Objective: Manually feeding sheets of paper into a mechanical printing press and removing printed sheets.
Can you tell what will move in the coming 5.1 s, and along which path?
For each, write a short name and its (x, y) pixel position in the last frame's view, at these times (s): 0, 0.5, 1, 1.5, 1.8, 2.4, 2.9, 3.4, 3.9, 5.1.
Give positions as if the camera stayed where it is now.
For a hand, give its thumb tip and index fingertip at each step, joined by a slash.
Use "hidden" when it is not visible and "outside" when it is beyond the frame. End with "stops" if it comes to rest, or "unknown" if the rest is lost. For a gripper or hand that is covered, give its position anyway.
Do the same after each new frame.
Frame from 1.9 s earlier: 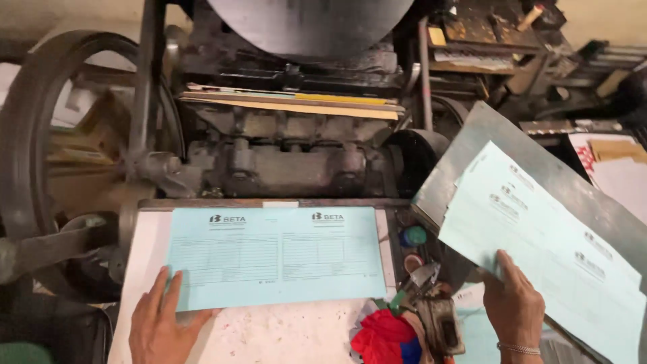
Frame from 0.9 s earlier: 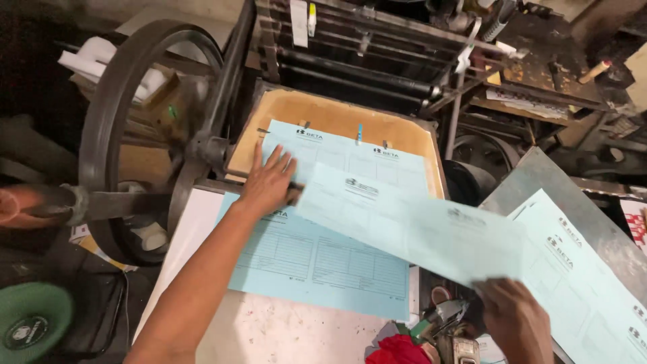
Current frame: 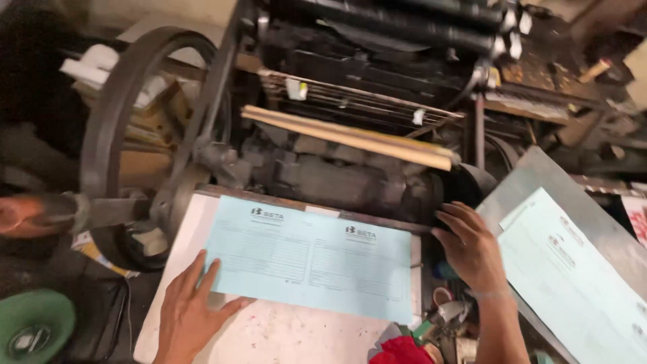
light blue printed form sheet: (308, 259) (325, 262) (325, 262) (325, 262) hidden hidden hidden hidden hidden hidden
light blue printed form sheet: hidden hidden (356, 133) (334, 220) (298, 266) (318, 260) (318, 260) (318, 260) hidden hidden
light blue printed form sheet: (576, 293) (585, 315) (474, 258) (384, 186) (333, 160) hidden hidden (352, 158) (314, 263) (321, 263)
light blue printed form sheet: hidden hidden (600, 290) (600, 290) (600, 290) (600, 290) (559, 301) (436, 233) (341, 165) hidden
light blue printed form sheet: hidden hidden hidden hidden hidden hidden (613, 296) (613, 296) (613, 296) (528, 308)
left hand: (245, 304)/(215, 262) (250, 301)/(217, 243) (377, 230)/(380, 230) (254, 218)/(270, 207) (215, 299)/(228, 280) (244, 300)/(216, 258) (394, 287)/(412, 265) (313, 185)/(309, 151) (214, 289)/(235, 268) (398, 297)/(418, 269)
right hand: (430, 234)/(434, 215) (530, 306)/(543, 299) (504, 330)/(503, 319) (446, 219)/(440, 217) (396, 183)/(393, 179) (500, 303)/(551, 286) (471, 304)/(462, 283) (506, 307)/(496, 295) (413, 189)/(408, 187) (459, 319)/(451, 292)

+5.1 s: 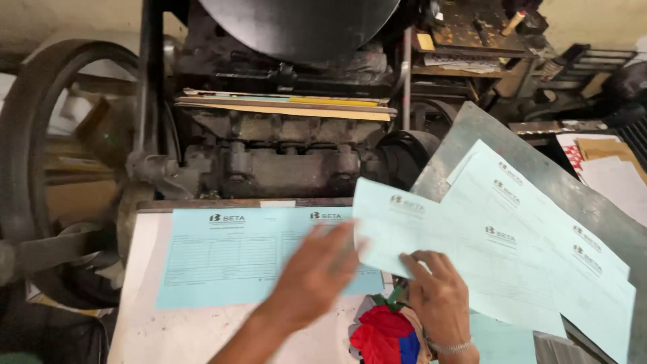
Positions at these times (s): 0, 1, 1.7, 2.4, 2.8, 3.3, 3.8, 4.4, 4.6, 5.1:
light blue printed form sheet: hidden (242, 274) (268, 257) (268, 257) (268, 257) hidden hidden hidden hidden hidden
light blue printed form sheet: (460, 253) (274, 153) (280, 141) (289, 126) (271, 150) (266, 274) (275, 267) stops
light blue printed form sheet: (551, 248) (551, 248) (551, 248) (435, 225) (341, 179) (277, 153) (282, 151) (290, 148) (294, 146) (284, 203)
light blue printed form sheet: hidden hidden hidden (503, 230) (503, 230) (503, 230) (503, 230) (470, 247) (428, 231) (337, 167)
left hand: (350, 272)/(361, 241) (183, 311)/(195, 286) (216, 319)/(173, 280) (333, 218)/(341, 216) (220, 197)/(230, 181) (181, 320)/(178, 293) (204, 321)/(166, 286) (368, 258)/(371, 252) (302, 210)/(296, 184) (200, 240)/(215, 221)
right hand: (416, 279)/(404, 255) (344, 163)/(341, 160) (450, 254)/(491, 227) (447, 273)/(449, 262) (426, 214)/(414, 208) (346, 167)/(343, 160) (455, 255)/(503, 226) (428, 283)/(416, 260) (481, 289)/(478, 283) (389, 186)/(382, 184)

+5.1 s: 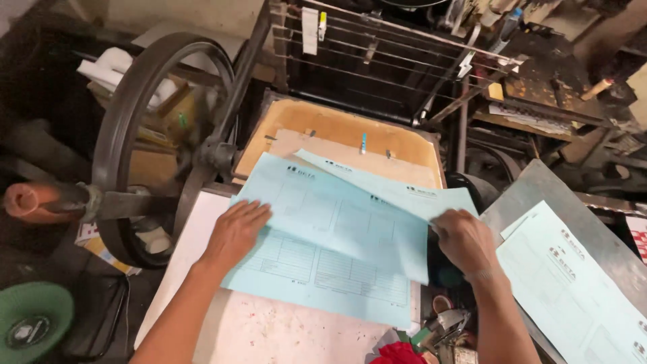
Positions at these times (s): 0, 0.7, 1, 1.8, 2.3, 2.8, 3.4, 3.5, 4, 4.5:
light blue printed form sheet: (334, 214) (315, 262) (316, 269) (316, 269) hidden hidden hidden hidden hidden hidden
light blue printed form sheet: (399, 194) hidden hidden (359, 178) (317, 250) (312, 263) (325, 267) (325, 267) (325, 267) hidden
light blue printed form sheet: (576, 293) (576, 293) (576, 293) (457, 278) (349, 178) hidden hidden hidden (357, 181) (314, 259)
light blue printed form sheet: hidden hidden hidden (557, 300) (557, 300) (557, 300) (557, 300) (557, 300) (465, 270) (357, 180)
left hand: (249, 226)/(267, 213) (247, 306)/(229, 260) (249, 301)/(218, 255) (339, 210)/(342, 183) (224, 271)/(244, 253) (246, 311)/(223, 251) (280, 253)/(264, 212) (330, 258)/(326, 220) (336, 213)/(338, 192) (220, 266)/(239, 248)
right hand: (440, 227)/(433, 222) (438, 241)/(443, 225) (512, 335)/(552, 320) (516, 363)/(515, 355) (419, 205)/(415, 203) (421, 230)/(423, 212) (532, 326)/(544, 316) (506, 326)/(519, 309) (521, 355)/(516, 339) (419, 205)/(418, 201)

